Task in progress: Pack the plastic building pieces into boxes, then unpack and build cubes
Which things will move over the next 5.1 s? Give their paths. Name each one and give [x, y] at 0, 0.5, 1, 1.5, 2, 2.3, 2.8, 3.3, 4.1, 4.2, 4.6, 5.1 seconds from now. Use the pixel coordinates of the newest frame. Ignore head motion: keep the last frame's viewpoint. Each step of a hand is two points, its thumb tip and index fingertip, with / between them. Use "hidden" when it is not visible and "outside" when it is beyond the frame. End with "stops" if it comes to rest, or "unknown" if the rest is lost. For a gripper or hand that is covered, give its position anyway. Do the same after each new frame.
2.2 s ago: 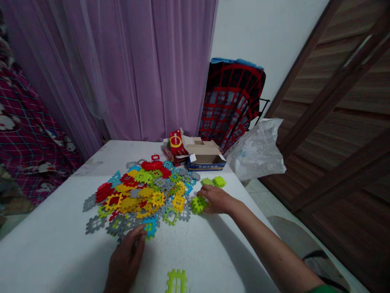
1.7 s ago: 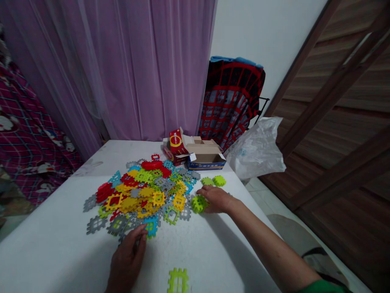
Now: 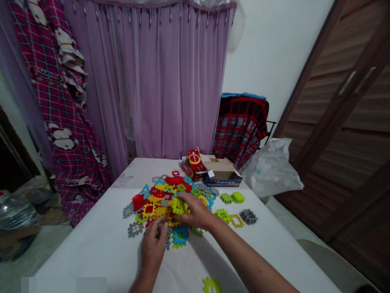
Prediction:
lime green window tile: [178, 206] [179, 229] [177, 236] [176, 235] [176, 238] [180, 239] [182, 243] [226, 211] [223, 214] stops
left hand: [165, 223]/[164, 218] [174, 232]/[171, 237] [171, 235]/[170, 239] [173, 240]/[168, 239] [174, 238]/[169, 234] [175, 238]/[172, 236] [179, 243]/[176, 243] [176, 240]/[175, 238] [176, 239]/[175, 239] [176, 240]/[175, 239] [176, 240]/[175, 240] [174, 237]/[173, 238]
right hand: [183, 219]/[176, 199] [187, 242]/[181, 218] [181, 251]/[178, 227] [188, 237]/[190, 221] [181, 251]/[178, 224] [181, 253]/[176, 229] [183, 256]/[176, 233] [232, 220]/[223, 205] [230, 225]/[216, 206] [229, 226]/[214, 207] [227, 224]/[213, 209] [206, 227]/[199, 214]

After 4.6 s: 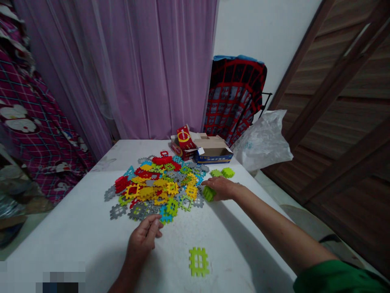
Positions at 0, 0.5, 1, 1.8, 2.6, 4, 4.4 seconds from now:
lime green window tile: [172, 207] [172, 207] [167, 213] [166, 216] [165, 219] [212, 187] [212, 188]
right hand: [215, 198]/[201, 186] [193, 204]/[185, 191] [174, 222]/[165, 204] [168, 229]/[165, 204] [172, 232]/[165, 205] [217, 195]/[210, 182] [218, 197]/[208, 183]

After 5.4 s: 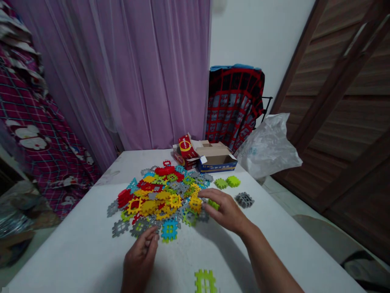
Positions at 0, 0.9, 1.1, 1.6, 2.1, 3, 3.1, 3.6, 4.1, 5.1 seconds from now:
lime green open frame tile: hidden hidden hidden hidden hidden hidden hidden [162, 177] [162, 173] [180, 199]
left hand: [157, 237]/[156, 229] [161, 177]/[158, 172] [159, 172]/[157, 167] [103, 193]/[100, 191] [91, 201]/[88, 198] [163, 175]/[161, 171] [162, 174]/[159, 170] [160, 177]/[158, 173] [160, 179]/[162, 176] [175, 195]/[178, 197]
right hand: [204, 203]/[197, 197] [220, 185]/[213, 185] [219, 184]/[212, 185] [213, 188]/[207, 188] [215, 194]/[210, 193] [221, 186]/[216, 186] [222, 185]/[215, 185] [218, 186]/[212, 186] [219, 185]/[212, 186] [188, 198]/[184, 200]

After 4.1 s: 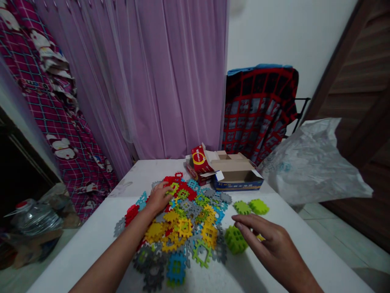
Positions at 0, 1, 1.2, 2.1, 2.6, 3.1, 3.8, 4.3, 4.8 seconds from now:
lime green open frame tile: [173, 189] [189, 230] [189, 229] [189, 230] [195, 242] [216, 263] [238, 234] stops
left hand: [171, 195]/[172, 192] [184, 224]/[189, 224] [183, 227]/[187, 219] [182, 230]/[180, 220] [188, 241]/[187, 234] [207, 261]/[205, 251] [179, 272]/[177, 254] [177, 270]/[176, 252] [176, 263]/[175, 249]
right hand: [241, 225]/[232, 223] [199, 233]/[195, 234] [196, 236]/[191, 237] [197, 243]/[192, 219] [198, 257]/[195, 231] [220, 281]/[221, 254] [238, 242]/[248, 234] [238, 244]/[247, 232] [247, 242]/[249, 231]

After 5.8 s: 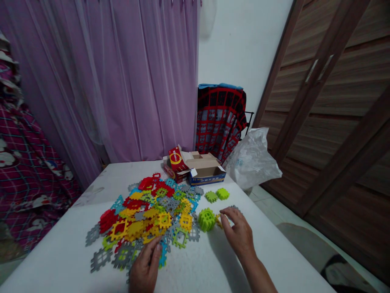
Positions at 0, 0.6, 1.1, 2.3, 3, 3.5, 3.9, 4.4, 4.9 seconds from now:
left hand: [159, 249]/[160, 240] [155, 249]/[159, 251] [155, 250]/[161, 253] [157, 254]/[165, 257] [161, 262]/[164, 269] [143, 263]/[149, 264] [143, 245]/[146, 244] [150, 218]/[149, 213] [141, 209]/[139, 204]
right hand: [223, 214]/[220, 213] [226, 201]/[223, 201] [221, 203]/[219, 202] [213, 213]/[210, 211] [216, 216]/[211, 213] [215, 211]/[210, 210] [226, 203]/[223, 200] stops

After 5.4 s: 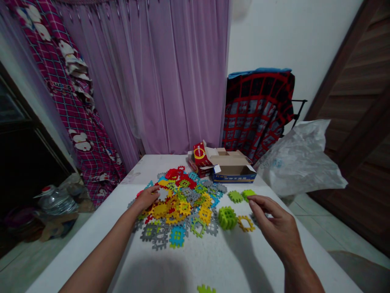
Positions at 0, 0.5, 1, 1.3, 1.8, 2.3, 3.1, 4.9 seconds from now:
gray toothed tile: [162, 194] [169, 197] stops
left hand: [163, 193]/[162, 190] [165, 197]/[169, 194] [168, 228]/[171, 222] [170, 230]/[172, 223] [171, 231]/[173, 222] [168, 228]/[168, 225] [163, 224]/[167, 219] [169, 227]/[171, 224]
right hand: [252, 202]/[247, 201] [255, 202]/[250, 201] [248, 202]/[244, 202] [244, 203]/[240, 203] [242, 204]/[239, 205] [239, 205]/[236, 206] [214, 199]/[211, 201] [180, 217]/[178, 214]

